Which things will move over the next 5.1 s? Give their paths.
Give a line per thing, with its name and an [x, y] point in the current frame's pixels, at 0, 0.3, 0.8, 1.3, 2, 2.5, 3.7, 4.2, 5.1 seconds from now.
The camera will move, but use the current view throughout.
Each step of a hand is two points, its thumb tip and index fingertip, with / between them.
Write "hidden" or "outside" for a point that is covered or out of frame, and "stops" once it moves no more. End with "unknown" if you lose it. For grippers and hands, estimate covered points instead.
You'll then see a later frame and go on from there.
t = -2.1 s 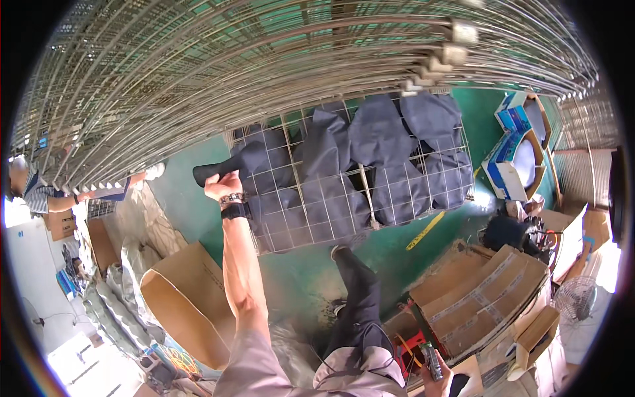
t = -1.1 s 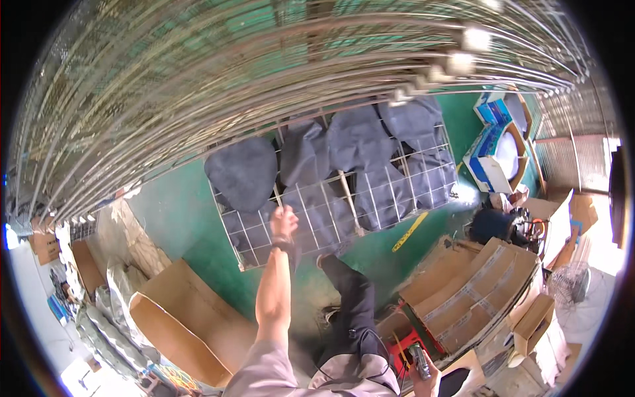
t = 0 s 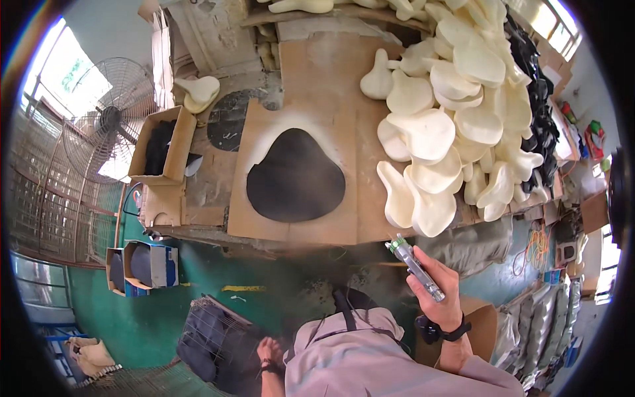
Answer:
metal spray gun: [415, 266] [389, 261] [407, 282] [399, 249] [384, 282] [392, 263] [405, 295] [389, 289] [406, 276]
left hand: [271, 339]/[272, 339] [268, 319]/[264, 316] [259, 321]/[257, 319] [256, 301]/[254, 298] [255, 309]/[257, 305] [260, 302]/[260, 301] [251, 274]/[251, 271] [261, 208]/[254, 203] [258, 206]/[247, 206]
right hand: [410, 282]/[416, 250] [390, 277]/[386, 243] [406, 295]/[406, 263] [396, 260]/[401, 230] [387, 290]/[385, 257] [389, 282]/[392, 246] [407, 305]/[407, 272] [392, 316]/[391, 273] [403, 289]/[409, 258]

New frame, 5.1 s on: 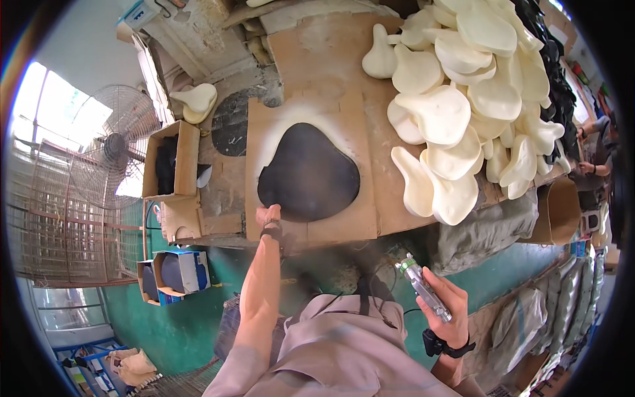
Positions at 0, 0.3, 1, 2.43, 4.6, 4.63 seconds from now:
metal spray gun: [424, 288] [418, 286] [369, 277] [305, 333] [367, 316] [370, 315]
black saddle cover: [308, 176] [314, 172] [183, 304] [359, 390] hidden hidden
left hand: [276, 208]/[266, 208] [272, 177]/[270, 179] [218, 294]/[210, 279] [377, 382]/[381, 378] [280, 305]/[280, 301] [281, 307]/[281, 303]
right hand: [421, 300]/[427, 270] [422, 301]/[422, 268] [376, 286]/[360, 268] [307, 335]/[302, 330] [374, 330]/[366, 299] [377, 330]/[370, 299]

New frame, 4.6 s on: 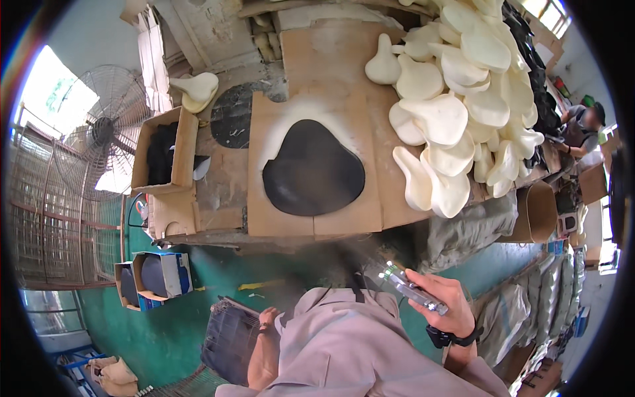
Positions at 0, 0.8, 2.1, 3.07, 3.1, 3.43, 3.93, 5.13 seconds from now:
metal spray gun: [410, 288] [430, 244] [434, 268] [429, 295] [428, 291] [448, 285] [428, 269] [334, 300]
black saddle cover: [313, 172] [313, 172] [313, 172] [313, 172] [313, 172] [313, 172] [318, 166] [268, 372]
left hand: [276, 308]/[275, 305] [271, 300]/[270, 297] [277, 305]/[277, 301] [268, 246]/[268, 241] [269, 237]/[268, 234] [286, 211]/[273, 207] [282, 173]/[279, 179] [287, 379]/[278, 375]
right hand: [416, 302]/[411, 270] [428, 256]/[431, 227] [434, 281]/[435, 250] [436, 295]/[439, 265] [431, 295]/[434, 265] [447, 297]/[451, 268] [426, 279]/[429, 254] [344, 302]/[325, 297]

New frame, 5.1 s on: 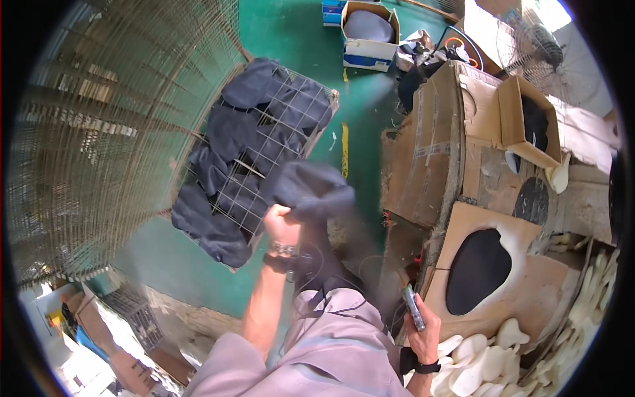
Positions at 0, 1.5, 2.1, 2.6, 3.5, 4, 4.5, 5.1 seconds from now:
metal spray gun: [413, 307] [346, 239] [336, 236] [356, 260] [423, 372] [434, 393] [425, 388] [432, 395]
black saddle cover: [308, 191] [234, 181] [251, 195] [244, 196] hidden hidden hidden hidden
left hand: [285, 208]/[291, 194] [241, 217]/[238, 212] [254, 225]/[255, 228] [298, 215]/[298, 212] [350, 174]/[354, 174] [354, 196]/[354, 199] [348, 191]/[347, 195] [365, 194]/[365, 192]
right hand: [410, 317]/[417, 298] [348, 245]/[346, 231] [339, 243]/[336, 226] [359, 267]/[358, 248] [413, 373]/[434, 372] [424, 391]/[446, 394] [410, 391]/[439, 387] [425, 394]/[441, 394]

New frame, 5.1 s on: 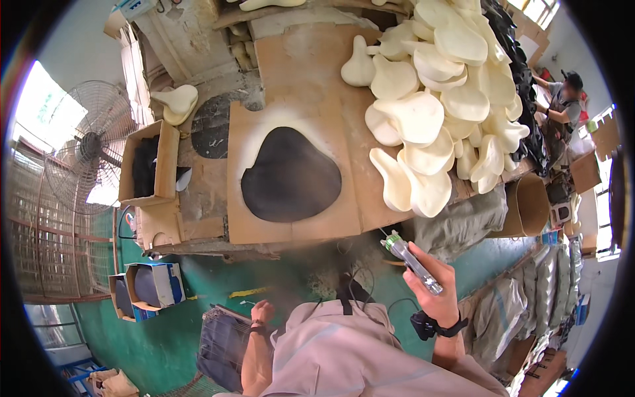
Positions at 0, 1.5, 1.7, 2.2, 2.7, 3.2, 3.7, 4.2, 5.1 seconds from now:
metal spray gun: [411, 262] [407, 288] [419, 282] [417, 289] [418, 272] [393, 263] [331, 289] [268, 342] [269, 341]
black saddle cover: [291, 179] [291, 179] [291, 179] [291, 179] [292, 175] [226, 103] [212, 311] [235, 373] [272, 354]
left hand: [266, 302]/[267, 299] [274, 314]/[275, 312] [264, 297]/[265, 294] [262, 215]/[257, 212] [263, 196]/[261, 201] [180, 143]/[179, 127] [219, 340]/[209, 327] [240, 381]/[236, 377] [292, 348]/[292, 350]
right hand: [409, 274]/[413, 245] [411, 306]/[406, 271] [418, 300]/[416, 266] [416, 305]/[417, 274] [416, 284]/[420, 255] [399, 276]/[396, 247] [338, 296]/[320, 280] [273, 346]/[261, 336] [271, 342]/[264, 336]

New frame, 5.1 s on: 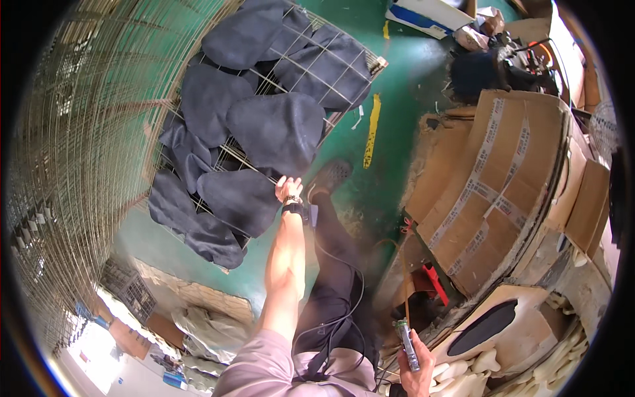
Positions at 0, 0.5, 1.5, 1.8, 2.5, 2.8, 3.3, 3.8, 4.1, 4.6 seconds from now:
metal spray gun: [408, 344] outside outside outside outside outside outside outside outside outside
left hand: [286, 179]/[281, 174] [344, 191]/[342, 178] [389, 233]/[388, 231] [388, 232]/[387, 231] [389, 233]/[386, 228] [380, 234]/[378, 234] [388, 231]/[387, 227] [403, 240]/[405, 234] [462, 273]/[463, 266] [484, 295]/[493, 290]
right hand: [408, 355]/[413, 332] outside outside outside outside outside outside outside outside outside

